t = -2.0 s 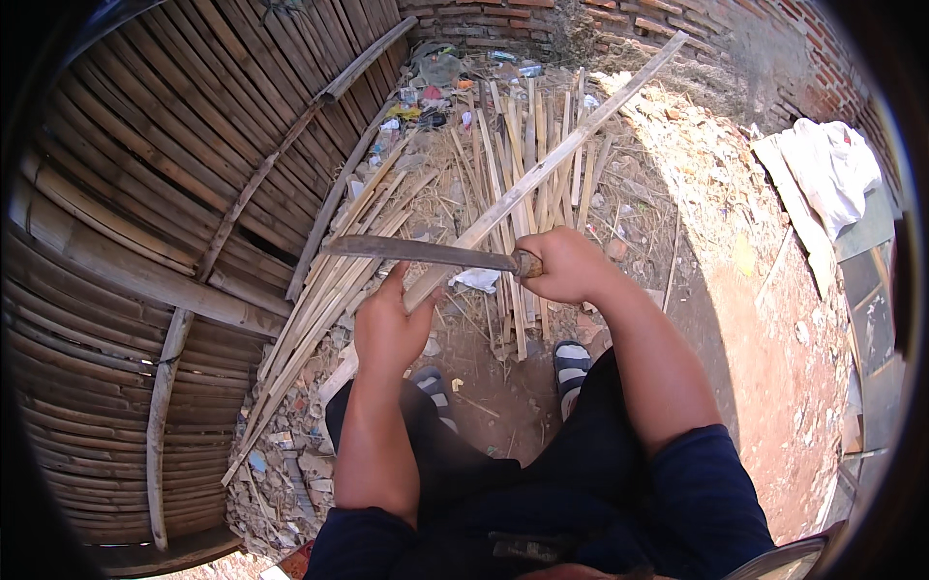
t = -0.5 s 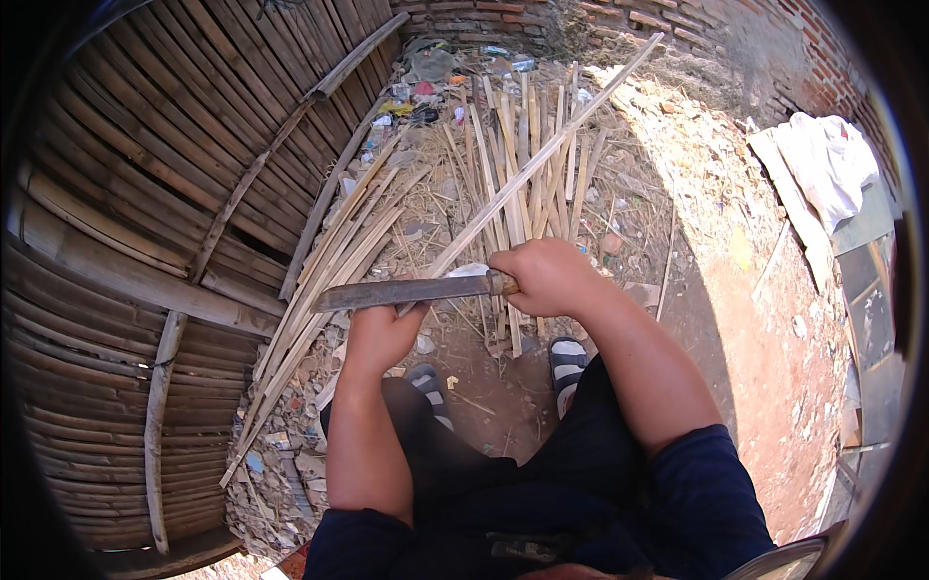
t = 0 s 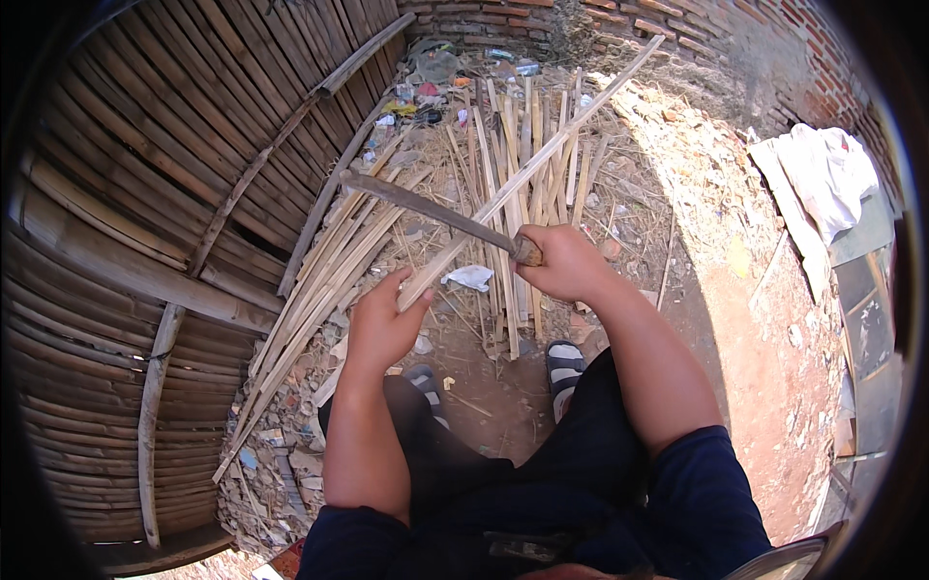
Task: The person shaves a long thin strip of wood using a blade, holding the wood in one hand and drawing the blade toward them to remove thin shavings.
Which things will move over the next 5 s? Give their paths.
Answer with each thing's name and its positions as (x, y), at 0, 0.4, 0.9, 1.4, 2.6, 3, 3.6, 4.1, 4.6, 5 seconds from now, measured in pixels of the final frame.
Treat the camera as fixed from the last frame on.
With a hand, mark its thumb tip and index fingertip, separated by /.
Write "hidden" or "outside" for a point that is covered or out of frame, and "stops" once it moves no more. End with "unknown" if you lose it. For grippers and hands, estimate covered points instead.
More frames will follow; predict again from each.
long pale wooden strip: (492, 206) (472, 201) (471, 204) (489, 208) (494, 215) (493, 218) (490, 222) (489, 225) (487, 226) (481, 216)
machete with wooden handle: (443, 215) (511, 150) (494, 163) (451, 229) (864, 330) (864, 325) (859, 354) (825, 278) (783, 218) (749, 181)
left hand: (427, 294)/(408, 272) (414, 294)/(393, 271) (413, 296)/(393, 274) (424, 298)/(402, 273) (431, 299)/(402, 269) (431, 299)/(402, 268) (433, 302)/(403, 270) (434, 302)/(402, 271) (433, 300)/(399, 269) (427, 292)/(389, 258)
right hand: (518, 268)/(520, 248) (548, 226)/(558, 216) (544, 232)/(553, 220) (519, 278)/(533, 261) (838, 427)/(821, 444) (839, 414)/(821, 435) (833, 413)/(821, 448) (832, 426)/(834, 456) (834, 423)/(836, 448) (703, 240)/(684, 216)

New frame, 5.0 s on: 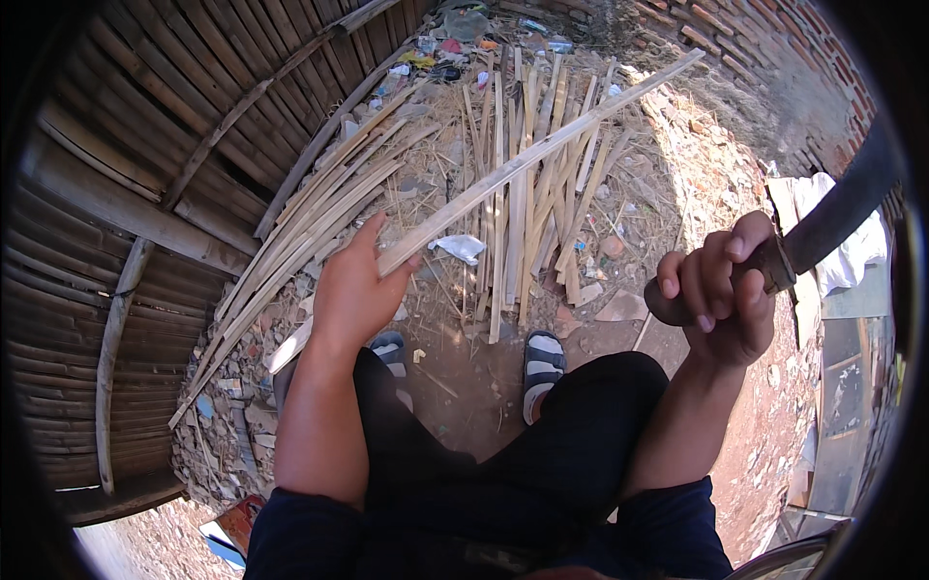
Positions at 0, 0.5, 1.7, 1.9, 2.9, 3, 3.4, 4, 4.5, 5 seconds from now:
long pale wooden strip: (489, 184) (490, 169) (490, 184) (491, 194) (500, 179) (502, 179) (503, 174) (501, 168) (511, 177) (517, 176)
machete with wooden handle: (820, 232) (450, 187) (576, 131) (509, 169) (571, 126) (539, 135) (549, 131) (576, 127) (525, 148) (459, 205)
left hand: (413, 260)/(377, 214) (405, 259)/(358, 207) (397, 260)/(336, 190) (406, 267)/(352, 195) (408, 265)/(358, 199) (409, 266)/(358, 200) (409, 264)/(364, 198) (400, 257)/(360, 196) (404, 262)/(370, 200) (408, 263)/(375, 205)
right hand: (757, 280)/(738, 246) (532, 251)/(545, 236) (595, 221)/(608, 211) (566, 256)/(581, 235) (594, 216)/(608, 206) (581, 230)/(594, 218) (578, 225)/(590, 213) (585, 221)/(598, 212) (572, 236)/(586, 219) (545, 267)/(554, 244)

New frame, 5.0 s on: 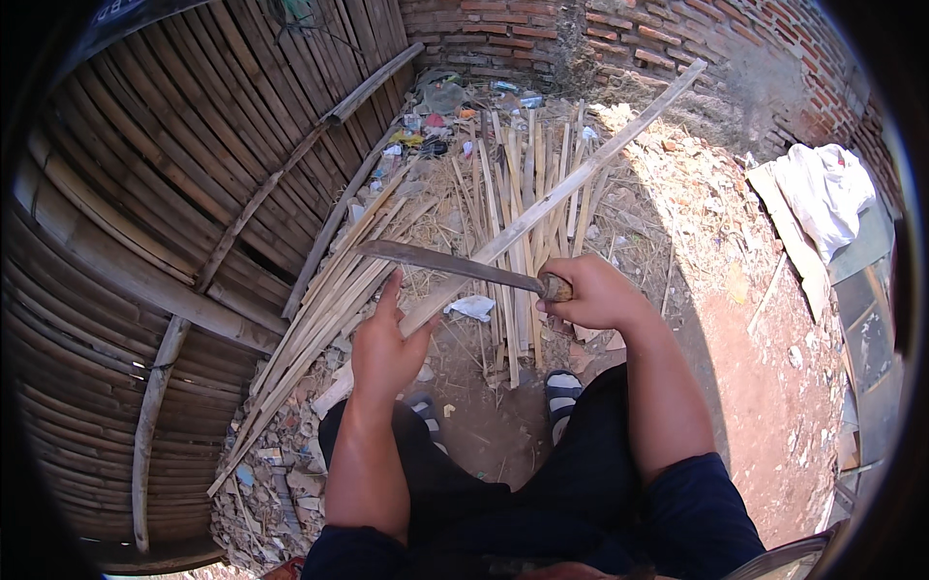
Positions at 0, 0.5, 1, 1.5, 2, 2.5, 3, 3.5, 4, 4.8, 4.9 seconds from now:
long pale wooden strip: (508, 236) (506, 235) (502, 235) (494, 228) (501, 232) (508, 231) (497, 232) stops
machete with wooden handle: (464, 268) (460, 274) (502, 216) (569, 157) (506, 207) (452, 278) (522, 195) (560, 168) (514, 200) (567, 165) (539, 176)
right hand: (543, 307)/(549, 287) (540, 303)/(549, 285) (556, 281)/(564, 265) (585, 240)/(597, 230) (563, 267)/(572, 254) (542, 297)/(547, 280) (566, 269)/(575, 255) (582, 249)/(594, 238) (564, 269)/(573, 253) (582, 247)/(593, 238) (572, 261)/(582, 248)

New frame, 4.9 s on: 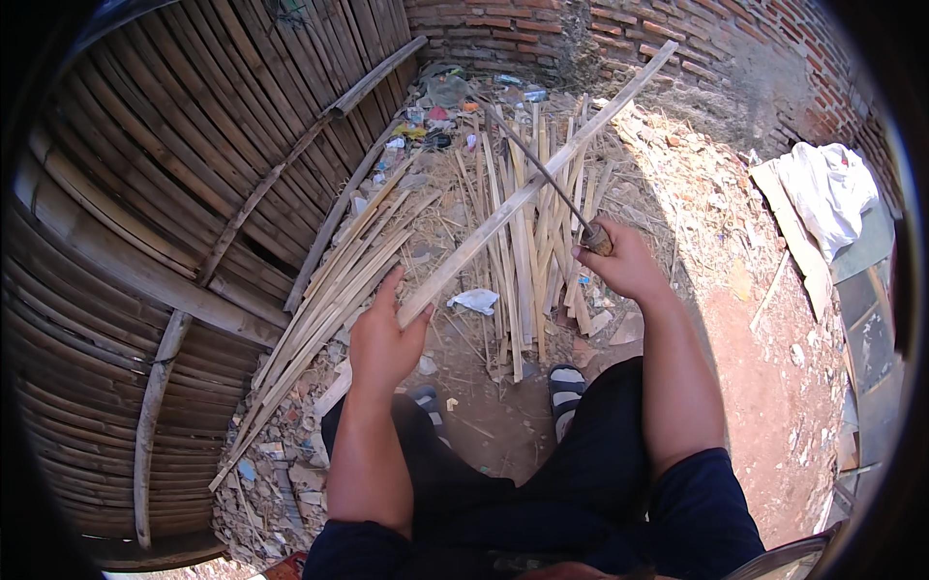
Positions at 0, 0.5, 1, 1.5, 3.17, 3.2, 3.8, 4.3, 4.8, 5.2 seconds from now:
long pale wooden strip: (495, 220) (479, 227) (487, 232) (492, 228) (510, 226) (512, 226) (511, 232) (506, 230) (498, 227) (507, 232)
machete with wooden handle: (541, 168) (554, 169) (511, 196) (466, 264) (509, 210) (493, 226) (483, 232) (514, 200) (546, 177) (479, 243)
left hand: (426, 314)/(398, 274) (414, 312)/(383, 273) (416, 315)/(375, 268) (416, 314)/(378, 266) (431, 316)/(399, 269) (436, 318)/(404, 271) (430, 317)/(395, 266) stops
right hand: (575, 254)/(585, 241) (575, 246)/(587, 239) (567, 265)/(577, 250) (545, 293)/(557, 278) (564, 276)/(574, 263) (560, 282)/(570, 268) (556, 287)/(557, 269) (562, 270)/(570, 256) (579, 251)/(587, 242) (550, 280)/(561, 265)

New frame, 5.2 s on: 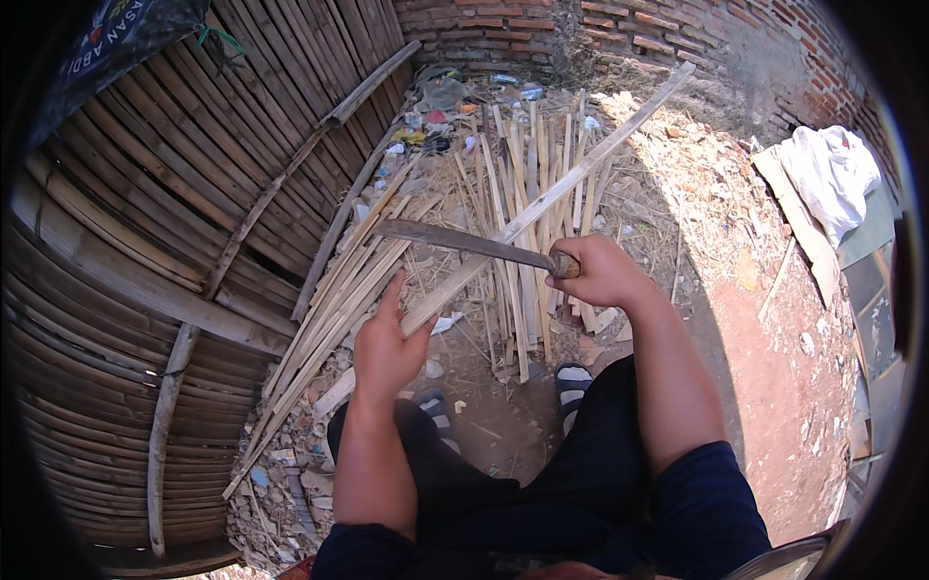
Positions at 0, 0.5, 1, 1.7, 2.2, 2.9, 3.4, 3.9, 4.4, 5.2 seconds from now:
long pale wooden strip: (507, 233) (507, 232) (501, 230) (504, 228) (489, 226) (512, 229) (496, 234) (499, 239) (503, 235) (507, 236)
machete with wooden handle: (479, 245) (458, 282) (499, 218) (466, 262) (529, 195) (484, 232) (557, 166) (537, 179) (471, 260) (527, 180)
right hand: (551, 280)/(562, 264) (545, 297)/(554, 280) (563, 272)/(572, 256) (548, 289)/(556, 270) (564, 265)/(574, 248) (557, 282)/(563, 261) (580, 245)/(590, 230) (578, 251)/(588, 236) (552, 286)/(560, 269) (578, 251)/(587, 239)

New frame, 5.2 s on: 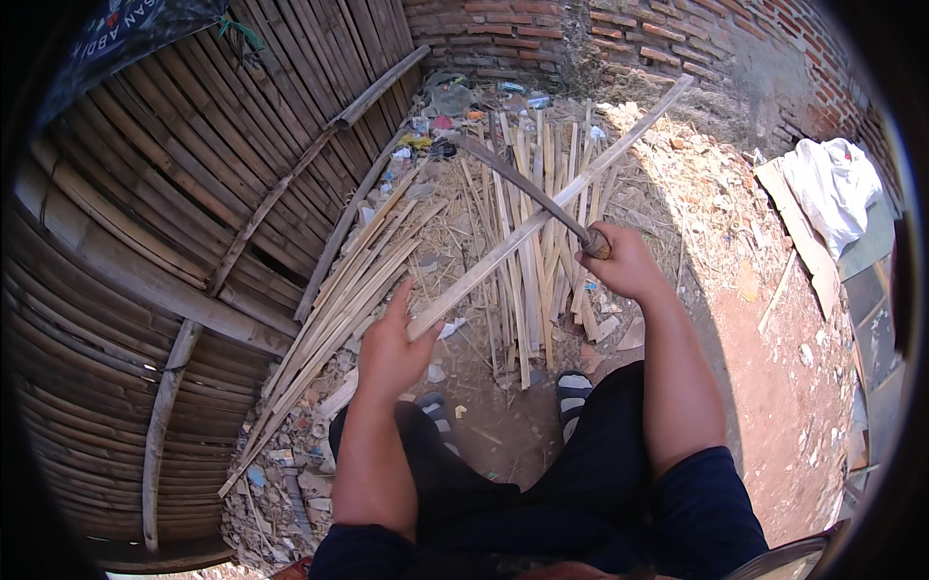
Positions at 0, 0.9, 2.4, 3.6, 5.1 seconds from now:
machete with wooden handle: (530, 188) (520, 207) (463, 275) (554, 183) (501, 229)
right hand: (579, 260)/(588, 248) (569, 275)/(576, 259) (543, 302)/(551, 283) (583, 259)/(591, 244) (557, 290)/(563, 273)

